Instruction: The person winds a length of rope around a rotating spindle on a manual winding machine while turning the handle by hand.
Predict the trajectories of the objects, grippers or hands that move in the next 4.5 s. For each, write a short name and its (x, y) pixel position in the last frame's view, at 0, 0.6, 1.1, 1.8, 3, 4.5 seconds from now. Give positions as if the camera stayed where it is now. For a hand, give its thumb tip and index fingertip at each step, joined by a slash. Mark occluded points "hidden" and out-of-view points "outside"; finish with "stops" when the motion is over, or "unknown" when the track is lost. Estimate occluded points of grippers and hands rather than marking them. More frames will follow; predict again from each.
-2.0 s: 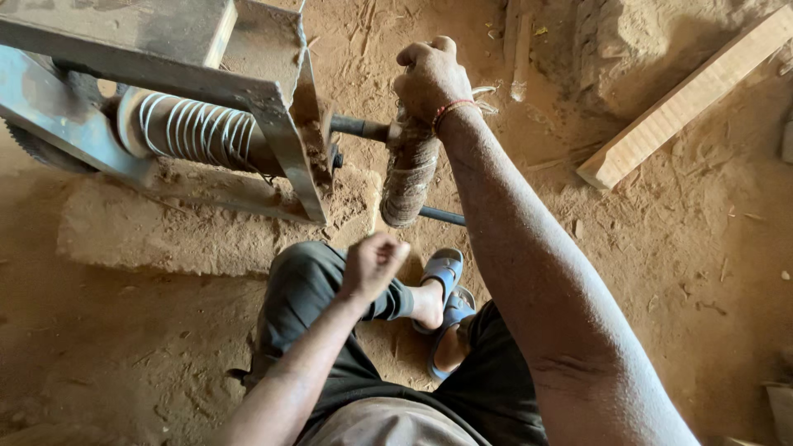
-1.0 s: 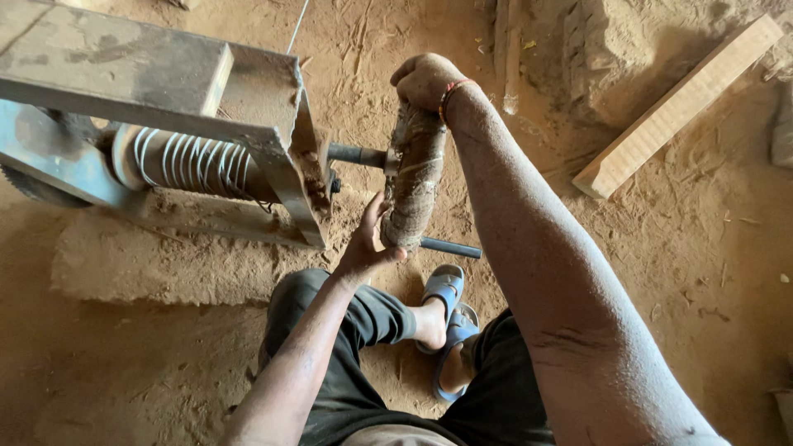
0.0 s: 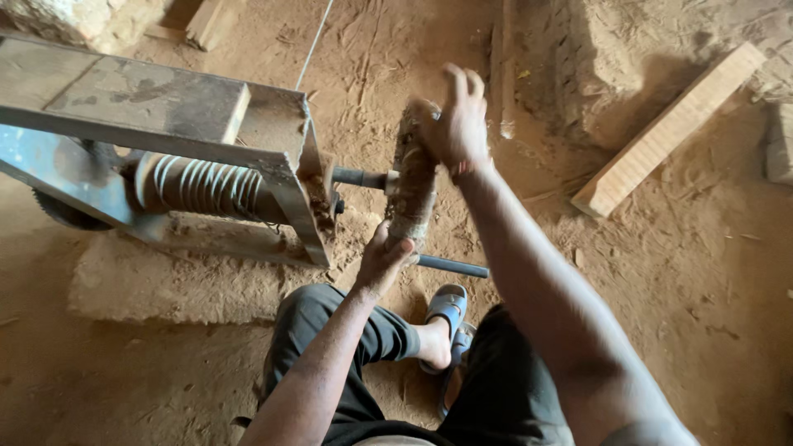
rope-wrapped handwheel with crank handle: (413, 177) (417, 197) (414, 185) (412, 182) (416, 176) (410, 185)
left hand: (406, 242)/(406, 223) (410, 222)/(419, 229) (409, 229)/(411, 208) (403, 234)/(406, 227) (419, 228)/(420, 221) (420, 190)/(407, 203)
right hand: (420, 107)/(449, 70) (406, 154)/(414, 111) (403, 132)/(409, 96) (405, 126)/(406, 101) (407, 120)/(410, 123) (446, 156)/(457, 166)

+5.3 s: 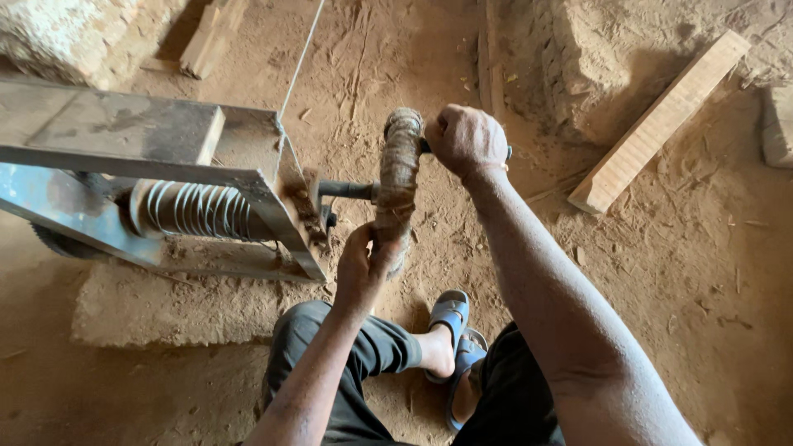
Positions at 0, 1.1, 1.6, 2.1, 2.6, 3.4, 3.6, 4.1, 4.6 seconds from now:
left hand: (396, 244)/(380, 224) (408, 241)/(367, 204) (421, 229)/(371, 183) (417, 228)/(370, 176) (420, 203)/(374, 159) (419, 179)/(383, 127) (414, 174)/(379, 124) (408, 160)/(376, 114) (410, 155)/(382, 121)
right hand: (433, 124)/(442, 133) (430, 102)/(437, 111) (429, 90)/(442, 105) (424, 126)/(435, 119) (425, 131)/(429, 129) (421, 158)/(428, 139) (419, 167)/(428, 139) (420, 178)/(428, 149) (420, 188)/(427, 160)

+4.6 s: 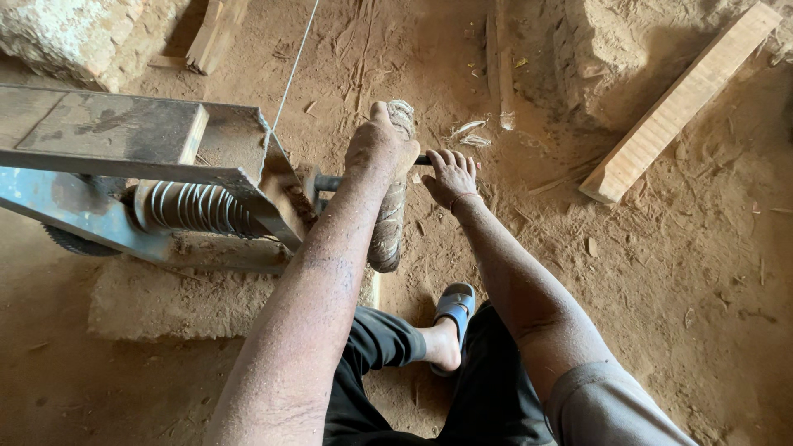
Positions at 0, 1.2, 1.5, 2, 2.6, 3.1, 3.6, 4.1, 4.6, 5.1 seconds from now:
left hand: (405, 147)/(377, 113) (412, 128)/(383, 107) (410, 127)/(395, 119) (412, 128)/(400, 126) (391, 101)/(378, 100) (390, 169)/(377, 112) (395, 200)/(385, 149) (390, 172)/(389, 111) (393, 156)/(386, 102) (395, 138)/(383, 99)
right hand: (423, 179)/(430, 150) (419, 197)/(424, 172) (419, 203)/(422, 182) (415, 203)/(423, 204) (408, 222)/(419, 220) (404, 241)/(416, 239) (404, 253)/(419, 253) (408, 265)/(423, 264) (410, 268)/(423, 265) (418, 259)/(422, 256)

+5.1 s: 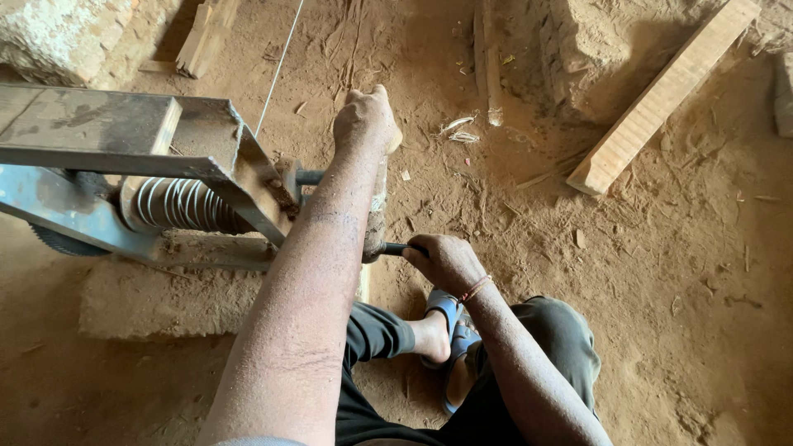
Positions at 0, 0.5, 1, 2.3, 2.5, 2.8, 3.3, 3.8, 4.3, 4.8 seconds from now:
left hand: (381, 133)/(369, 94) (382, 133)/(373, 117) (384, 134)/(377, 122) (405, 107)/(389, 104) (362, 72)/(363, 68) (341, 231)/(354, 233) (365, 248)/(374, 245) (372, 248)/(368, 251) (372, 240)/(363, 225) (373, 252)/(351, 219)
right hand: (405, 254)/(411, 251) (413, 247)/(413, 241) (459, 212)/(444, 213) (464, 182)/(454, 183) (461, 172)/(452, 176) (469, 155)/(460, 159) (464, 132)/(455, 147) (455, 107)/(449, 126) (458, 83)/(455, 105) (463, 67)/(459, 92)

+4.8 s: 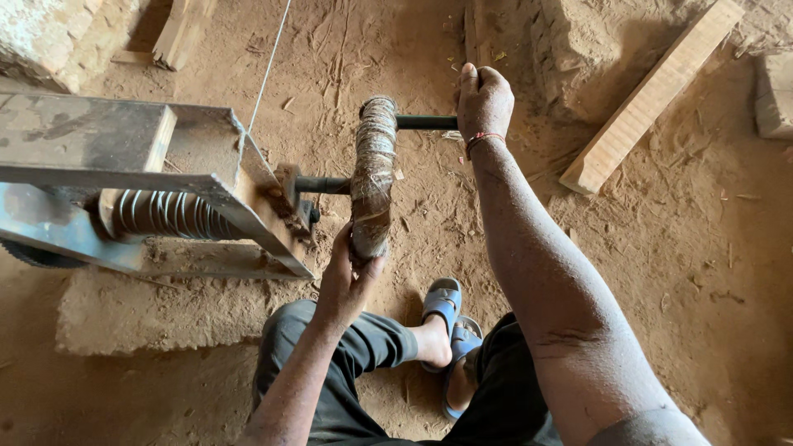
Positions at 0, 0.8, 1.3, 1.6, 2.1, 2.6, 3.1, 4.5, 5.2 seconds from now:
left hand: (379, 257)/(353, 222) (391, 244)/(340, 205) (402, 208)/(356, 166) (406, 182)/(361, 141) (404, 150)/(357, 120) (395, 121)/(366, 128) (397, 107)/(366, 116) (389, 176)/(376, 109) (390, 175)/(365, 117)
right hand: (468, 64)/(464, 89) (463, 61)/(464, 82) (456, 71)/(458, 90) (446, 85)/(453, 102) (412, 143)/(426, 135) (406, 161)/(418, 156) (405, 180)/(416, 174) (399, 216)/(410, 213) (396, 244)/(409, 242)

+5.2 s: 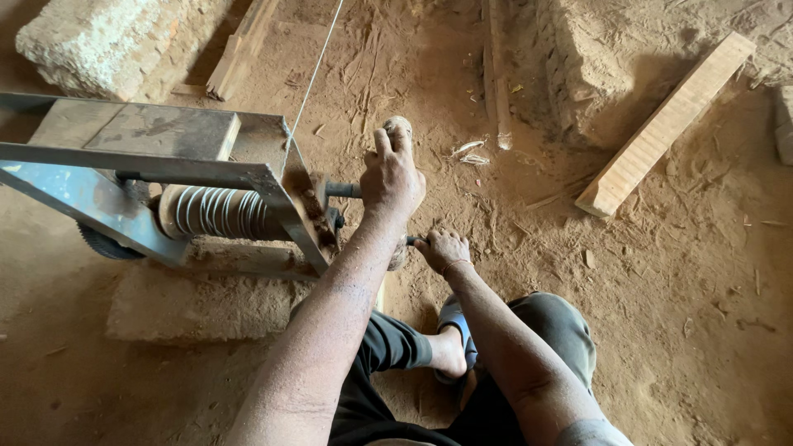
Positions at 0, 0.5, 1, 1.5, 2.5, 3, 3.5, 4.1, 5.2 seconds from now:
rope-wrapped handwheel with crank handle: (394, 195) (394, 195) (390, 194) (394, 189) (400, 186) (403, 183) (406, 175) (397, 183) (397, 190)
left hand: (410, 172)/(389, 122) (413, 196)/(395, 145) (400, 179)/(395, 125) (403, 165)/(395, 118) (405, 134)/(402, 128) (409, 137)/(405, 136) (420, 119)/(418, 112) (398, 248)/(385, 233) (401, 223)/(391, 216)
right hand: (415, 243)/(427, 243) (413, 259)/(427, 259) (415, 266)/(429, 265) (417, 266)/(430, 264) (432, 253)/(435, 237) (442, 221)/(450, 218) (454, 200)/(460, 201) (460, 177)/(468, 179) (460, 125)/(468, 133)

